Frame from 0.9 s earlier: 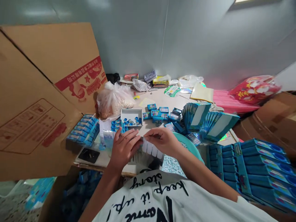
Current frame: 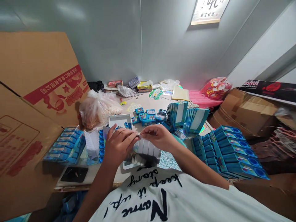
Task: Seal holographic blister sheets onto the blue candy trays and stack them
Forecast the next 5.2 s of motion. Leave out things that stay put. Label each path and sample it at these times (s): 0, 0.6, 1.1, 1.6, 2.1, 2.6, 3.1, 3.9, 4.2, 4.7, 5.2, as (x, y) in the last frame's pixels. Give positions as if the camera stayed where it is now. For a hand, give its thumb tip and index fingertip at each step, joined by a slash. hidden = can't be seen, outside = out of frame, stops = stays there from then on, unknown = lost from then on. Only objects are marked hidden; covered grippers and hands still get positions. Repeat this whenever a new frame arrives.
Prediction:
holographic sticker sheet: (141, 148) (140, 150) (139, 152) (141, 155) (138, 158) (128, 156) (146, 144) (162, 151) stops
small holographic sticker strip: hidden hidden hidden hidden hidden hidden (116, 160) (91, 170) (88, 160) (90, 152) (95, 152)
left hand: (136, 139)/(138, 134) (135, 146)/(136, 140) (132, 148)/(137, 141) (133, 150)/(135, 144) (129, 155)/(131, 144) (124, 164)/(125, 157) (105, 157)/(107, 158) (87, 168)/(87, 167) (87, 166)/(87, 161) (92, 155)/(88, 154) (91, 155)/(94, 157)
right hand: (140, 135)/(140, 138) (140, 139)/(139, 142) (138, 143)/(137, 146) (139, 145)/(138, 147) (137, 148)/(137, 151) (127, 151)/(128, 154) (158, 134)/(158, 135) (101, 160)/(101, 150) (91, 159)/(88, 157) (91, 155)/(86, 155) (93, 148)/(96, 146)

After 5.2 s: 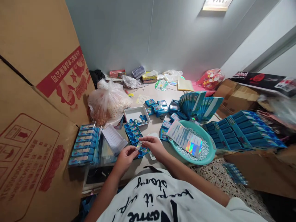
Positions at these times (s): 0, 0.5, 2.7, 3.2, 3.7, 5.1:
holographic sticker sheet: (184, 138) (184, 138) (183, 136) (178, 138) (178, 141) (232, 140)
small holographic sticker strip: (139, 146) (142, 154) (142, 151) (142, 151) (142, 151) hidden
right hand: (141, 142)/(139, 140) (143, 149)/(144, 150) (177, 146)/(176, 143) (192, 132)/(192, 131) (192, 136)/(191, 133) (252, 129)/(244, 130)

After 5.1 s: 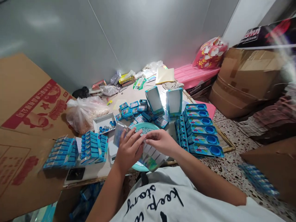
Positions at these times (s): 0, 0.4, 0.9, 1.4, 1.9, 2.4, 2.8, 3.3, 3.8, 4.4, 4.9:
holographic sticker sheet: (143, 150) (145, 147) (137, 144) (132, 148) (121, 159) (129, 148) (147, 145) stops
small holographic sticker strip: hidden hidden hidden hidden hidden (81, 167) (68, 168) (85, 166) (71, 163) (70, 160) (77, 155)
left hand: (141, 143)/(146, 135) (140, 146)/(144, 141) (136, 154)/(138, 154) (128, 152)/(129, 146) (114, 169)/(114, 165) (84, 179)/(84, 179) (64, 171)/(72, 167) (81, 165)/(92, 166) (65, 166)/(78, 158) (68, 162)/(75, 160) (74, 156)/(81, 154)
right hand: (144, 141)/(142, 140) (144, 143)/(143, 143) (141, 141)/(140, 141) (130, 149)/(129, 152) (111, 153)/(114, 153) (126, 142)/(131, 141) (152, 144)/(156, 138) (87, 168)/(85, 167) (68, 164)/(70, 164) (66, 157)/(73, 153) (74, 151)/(79, 151)

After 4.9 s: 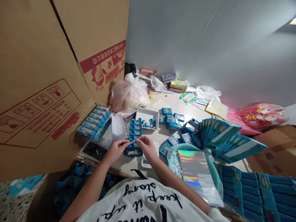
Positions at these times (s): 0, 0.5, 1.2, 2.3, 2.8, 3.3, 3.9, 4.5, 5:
holographic sticker sheet: (198, 176) (198, 176) (198, 176) (198, 176) (201, 177) (190, 184) (169, 199) outside (181, 221)
right hand: (137, 139)/(137, 141) (138, 144)/(136, 141) (137, 144)/(135, 143) (136, 145)/(134, 144) (195, 158)/(194, 159) unknown

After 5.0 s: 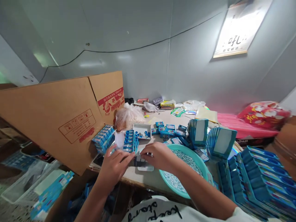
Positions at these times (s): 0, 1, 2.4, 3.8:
holographic sticker sheet: (138, 160) (151, 169) (152, 177) (186, 173)
left hand: (129, 159)/(136, 154) (144, 149)/(146, 145) (146, 156)/(150, 152) (130, 160)/(132, 151)
right hand: (141, 156)/(139, 159) (153, 147)/(149, 150) (159, 152)/(156, 157) (150, 163)/(146, 153)

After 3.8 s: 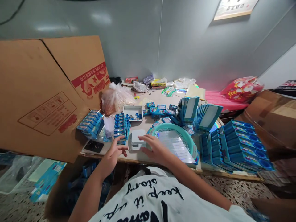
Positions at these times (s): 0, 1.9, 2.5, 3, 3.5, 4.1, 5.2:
holographic sticker sheet: (176, 147) (176, 147) (176, 147) (176, 147) (171, 146) (163, 142) (136, 133)
left hand: (120, 148)/(123, 138) (113, 123)/(115, 123) (114, 126)/(116, 127) (106, 128)/(105, 131) (125, 152)/(123, 154) (150, 146)/(153, 141) (126, 138)/(125, 137)
right hand: (142, 148)/(138, 139) (120, 124)/(120, 124) (120, 125)/(121, 125) (137, 126)/(137, 126) (178, 141)/(181, 141) (167, 137)/(166, 138) (144, 122)/(142, 121)

